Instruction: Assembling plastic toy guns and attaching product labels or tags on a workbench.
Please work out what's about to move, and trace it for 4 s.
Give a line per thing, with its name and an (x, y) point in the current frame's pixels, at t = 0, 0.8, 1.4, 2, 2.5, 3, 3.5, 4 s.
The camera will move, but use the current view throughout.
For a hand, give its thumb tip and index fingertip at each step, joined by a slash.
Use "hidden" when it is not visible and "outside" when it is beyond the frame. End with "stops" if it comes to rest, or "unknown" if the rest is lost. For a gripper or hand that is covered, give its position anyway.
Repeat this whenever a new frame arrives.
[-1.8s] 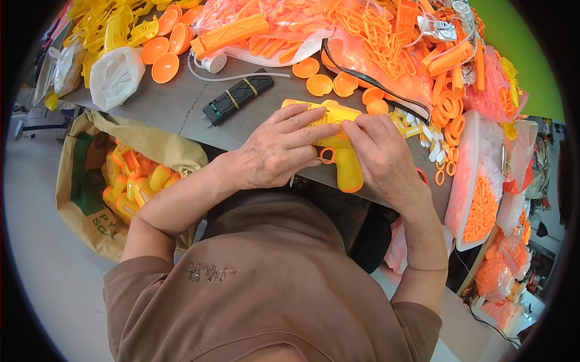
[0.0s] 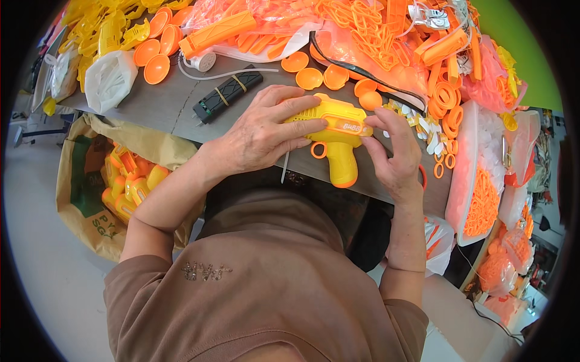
assembled yellow and orange toy gun: (333, 129) (332, 127) (333, 126) (334, 141) (216, 174) (118, 157) (111, 182) (103, 167)
left hand: (303, 145)/(326, 123) (303, 141)/(332, 126) (300, 142)/(331, 126) (304, 161)/(321, 104) (201, 213)/(210, 140) (122, 164)/(111, 146) (125, 164)/(116, 148) (113, 140)/(109, 133)
right hand: (369, 135)/(381, 108) (355, 138)/(367, 110) (344, 152)/(359, 120) (357, 143)/(362, 114) (284, 215)/(296, 146) (328, 177)/(330, 146) (331, 174)/(333, 147) (342, 174)/(347, 148)

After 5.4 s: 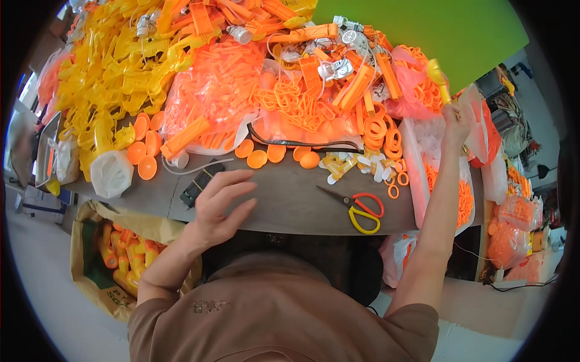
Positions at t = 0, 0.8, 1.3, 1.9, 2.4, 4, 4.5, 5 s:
yellow gun shell half: (440, 83) (278, 198) (266, 185) (271, 175) (269, 163) (272, 170) stops
bunch of white motors with orange battery boxes: hidden hidden hidden hidden hidden (375, 28) (368, 55) (359, 53)
left hand: (250, 203)/(252, 187) (258, 211)/(260, 190) outside outside outside outside (376, 42)/(389, 21) outside
right hand: (451, 106)/(453, 103) (276, 248)/(279, 242) (304, 195)/(304, 182) (310, 175)/(311, 160) (292, 162)/(292, 143) (386, 33)/(415, 18) (409, 48)/(416, 39) (395, 42)/(402, 29)

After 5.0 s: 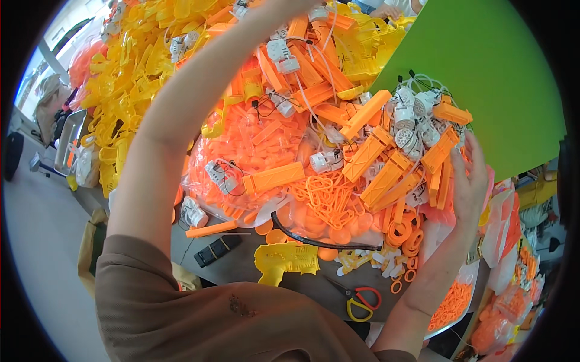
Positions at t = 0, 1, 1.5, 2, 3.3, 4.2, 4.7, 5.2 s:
small bunch of white motors with orange battery boxes: hidden hidden hidden (481, 107) (440, 107) stops
white motor unit with wires: hidden hidden hidden hidden hidden (283, 36) (301, 80) (301, 80)
left hand: (338, 7)/outside (296, 18)/(293, 13) outside unknown
right hand: (450, 149)/(462, 128) (365, 228)/(373, 190) (374, 228)/(382, 197) (384, 244)/(392, 218) (464, 161)/(475, 143) (406, 227)/(422, 201) (370, 258)/(382, 228) (363, 267)/(375, 240)

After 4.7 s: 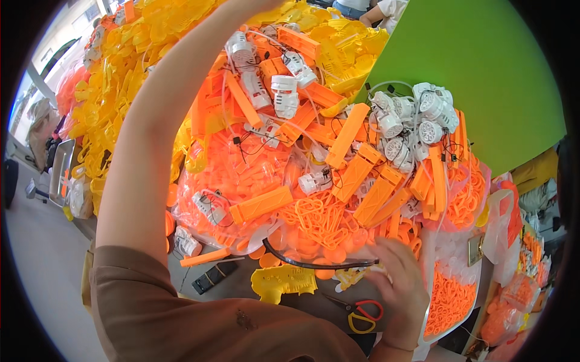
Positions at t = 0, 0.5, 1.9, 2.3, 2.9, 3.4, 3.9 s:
yellow gun shell half: hidden hidden (267, 119) (282, 219) (323, 133) (275, 160) (248, 221)
white motor wired to orange battery box: hidden hidden hidden hidden (196, 151) (225, 233) (269, 272)
left hand: (288, 5)/outside (271, 15)/(264, 11) (272, 14)/(280, 11) (287, 201)/(298, 179) (158, 122)/(166, 89) (171, 202)/(189, 163) (209, 250)/(218, 213)
right hand: (366, 278)/(376, 249) (360, 287)/(370, 259) (352, 276)/(366, 236) (288, 232)/(304, 193) (332, 139)/(350, 121) (283, 176)/(314, 137) (297, 294)/(281, 268)

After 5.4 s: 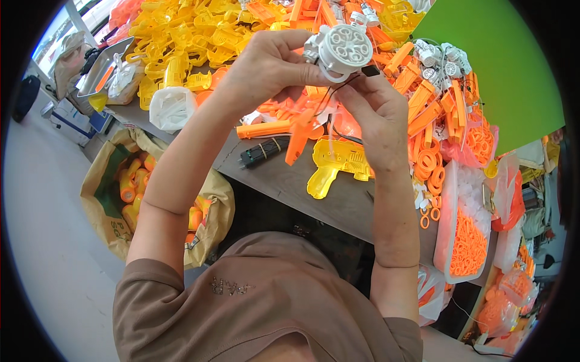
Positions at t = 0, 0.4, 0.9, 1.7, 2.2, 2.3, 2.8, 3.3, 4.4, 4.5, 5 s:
white motor wired to orange battery box: (339, 52) (357, 39) (350, 44) (360, 141) (354, 139) (353, 140) (353, 142) (346, 146) (357, 157) (358, 157) (356, 167)
left hand: (331, 77)/(328, 62) (354, 64)/(351, 48) (371, 15)/(361, 8) (354, 152)/(350, 144) (351, 152)/(339, 151) (351, 153)/(338, 151) (350, 154)/(338, 152) (344, 157)/(334, 153) (347, 165)/(343, 152) (348, 167)/(343, 153) (345, 173)/(341, 160)
right hand: (340, 88)/(335, 66) (382, 62)/(374, 45) (401, 17)/(392, 13) (350, 165)/(350, 166) (351, 163)/(353, 170) (350, 164)/(351, 171) (350, 164)/(353, 172) (339, 168)/(345, 175) (341, 179)/(345, 171) (342, 186)/(347, 172) (349, 190)/(352, 178)

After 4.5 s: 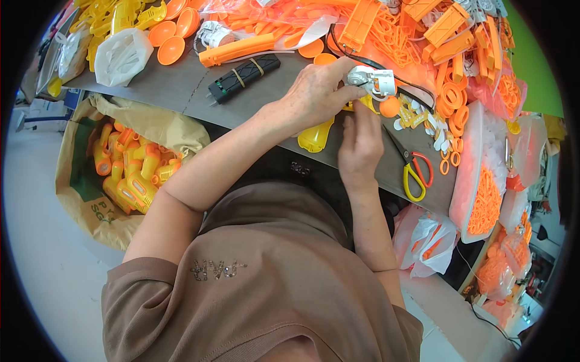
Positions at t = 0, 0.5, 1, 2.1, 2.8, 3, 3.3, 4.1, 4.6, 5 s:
white motor wired to orange battery box: (372, 81) (369, 95) (375, 93) (375, 95) (362, 93) stops
left hand: (359, 94)/(352, 76) (355, 101)/(349, 84) (344, 143)/(352, 107) (302, 80)/(303, 61) (313, 91)/(317, 75) (312, 88)/(315, 71) (307, 86)/(302, 72) (325, 92)/(317, 80) (319, 85)/(323, 71) (316, 93)/(325, 75)
right hand: (351, 118)/(358, 100) (361, 124)/(363, 108) (384, 95)/(386, 82) (387, 101)/(384, 87) (370, 99)/(374, 88) stops

